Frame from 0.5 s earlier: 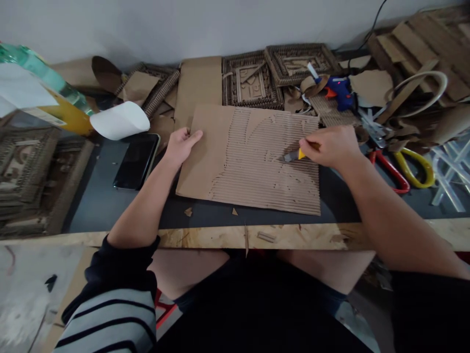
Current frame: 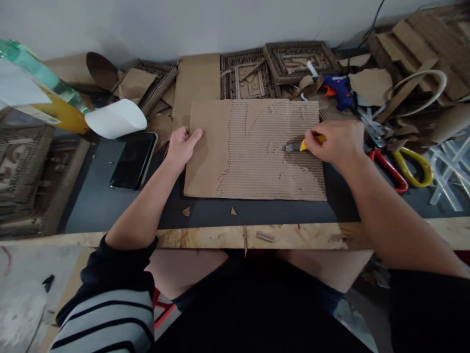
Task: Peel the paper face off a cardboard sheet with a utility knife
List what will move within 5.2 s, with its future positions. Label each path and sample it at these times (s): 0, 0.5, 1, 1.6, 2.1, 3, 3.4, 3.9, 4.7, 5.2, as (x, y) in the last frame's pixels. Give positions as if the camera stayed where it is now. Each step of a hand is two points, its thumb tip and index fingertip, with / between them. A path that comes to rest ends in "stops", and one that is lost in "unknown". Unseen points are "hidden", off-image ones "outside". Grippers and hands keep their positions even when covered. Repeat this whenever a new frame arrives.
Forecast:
yellow utility knife: (307, 144) (307, 141) (297, 141) (292, 142) (305, 135) (302, 135) (312, 139) (316, 141) (314, 139) (306, 139)
right hand: (305, 133)/(309, 141) (301, 128)/(308, 139) (279, 143)/(283, 142) (279, 145)/(282, 145) (285, 135)/(299, 135) (297, 123)/(298, 146) (274, 152)/(270, 147) (275, 144)/(272, 148) (281, 140)/(272, 141) (289, 144)/(305, 135)

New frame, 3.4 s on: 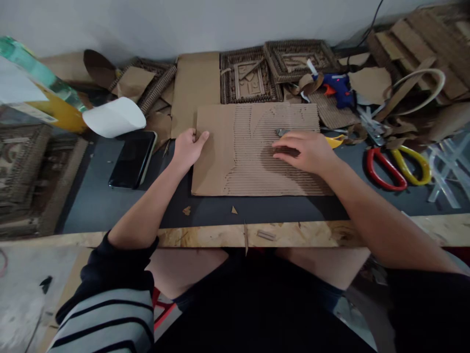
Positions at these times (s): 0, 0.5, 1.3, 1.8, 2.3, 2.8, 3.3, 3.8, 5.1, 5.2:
corrugated cardboard sheet: (260, 149) (259, 149) (261, 149) (262, 152) (266, 160) (266, 160) (272, 163) stops
yellow utility knife: (312, 137) (315, 140) (314, 138) (306, 137) (294, 143) (284, 148) (314, 132) (318, 138) (322, 141) (326, 138)
left hand: (206, 133)/(200, 139) (207, 134)/(201, 138) (205, 134)/(200, 140) (203, 133)/(199, 139) (222, 146)/(209, 131) (222, 147)/(209, 132) (224, 153)/(209, 141) (226, 156)/(208, 145) stops
right hand: (274, 151)/(270, 146) (275, 143)/(272, 147) (280, 138)/(272, 140) (288, 143)/(304, 133) (282, 144)/(275, 137) (273, 149)/(267, 142) (275, 144)/(268, 140) (267, 149)/(265, 153) (290, 115)/(286, 121) (305, 108)/(297, 112)

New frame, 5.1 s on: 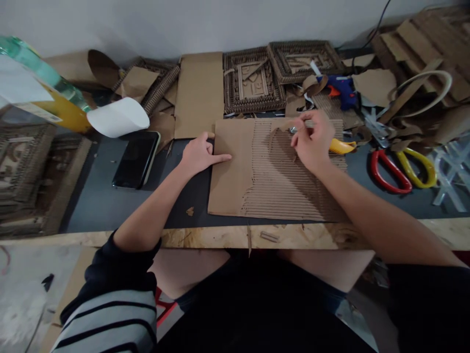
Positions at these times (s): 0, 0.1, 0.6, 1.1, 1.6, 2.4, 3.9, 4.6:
yellow utility knife: (327, 142) (331, 140) (327, 139) (330, 142) (303, 151) (303, 153) (326, 131) (320, 133)
left hand: (227, 159)/(210, 146) (227, 158)/(210, 144) (227, 160)/(211, 148) (229, 160)/(212, 150) (230, 158)/(213, 149) (229, 154)/(216, 155) stops
right hand: (294, 116)/(290, 122) (310, 110)/(301, 113) (372, 98)/(343, 104) (308, 135)/(321, 122) (293, 142)/(293, 136) (300, 143)/(308, 151) (292, 131)/(282, 130) unknown

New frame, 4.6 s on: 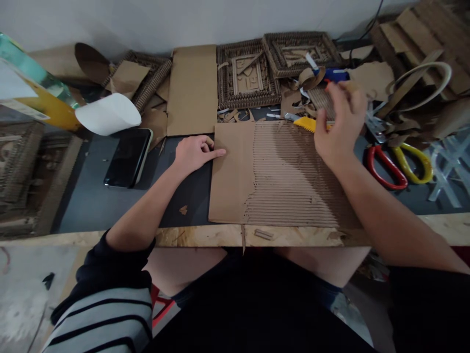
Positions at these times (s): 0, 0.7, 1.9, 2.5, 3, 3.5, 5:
corrugated cardboard sheet: (279, 172) (279, 171) (277, 174) (280, 177) (281, 177) (281, 177) (259, 169)
yellow utility knife: (316, 129) (311, 130) (315, 119) (322, 124) (323, 124) (331, 123) (320, 130)
left hand: (224, 152)/(210, 152) (219, 142)/(212, 141) (220, 146)/(201, 154) (222, 149)/(203, 156) (222, 149)/(204, 156) (222, 149)/(204, 156) (209, 133)/(206, 140)

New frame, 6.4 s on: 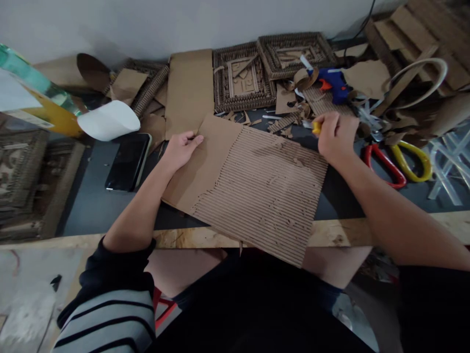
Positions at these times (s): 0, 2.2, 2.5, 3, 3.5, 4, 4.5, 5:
yellow utility knife: (318, 126) (318, 132) (313, 131) (313, 129) (313, 119) (311, 141) (314, 136) (331, 139)
right hand: (316, 113)/(305, 132) (292, 127)/(279, 126) (299, 120)/(289, 120) (300, 132)/(302, 124) (310, 123)/(303, 115) (299, 137)/(299, 130) (304, 121)/(306, 123) (287, 132)/(279, 133)

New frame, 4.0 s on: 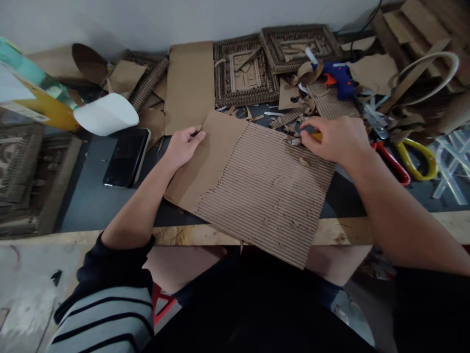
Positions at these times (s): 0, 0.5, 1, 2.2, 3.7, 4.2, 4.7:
yellow utility knife: (314, 138) (317, 133) (335, 136) (318, 137) (338, 126) stops
right hand: (302, 134)/(302, 127) (308, 117)/(309, 119) (290, 128)/(282, 130) (310, 126)/(316, 135) (286, 139)/(280, 144) (286, 140)/(283, 145) (288, 138)/(282, 140)

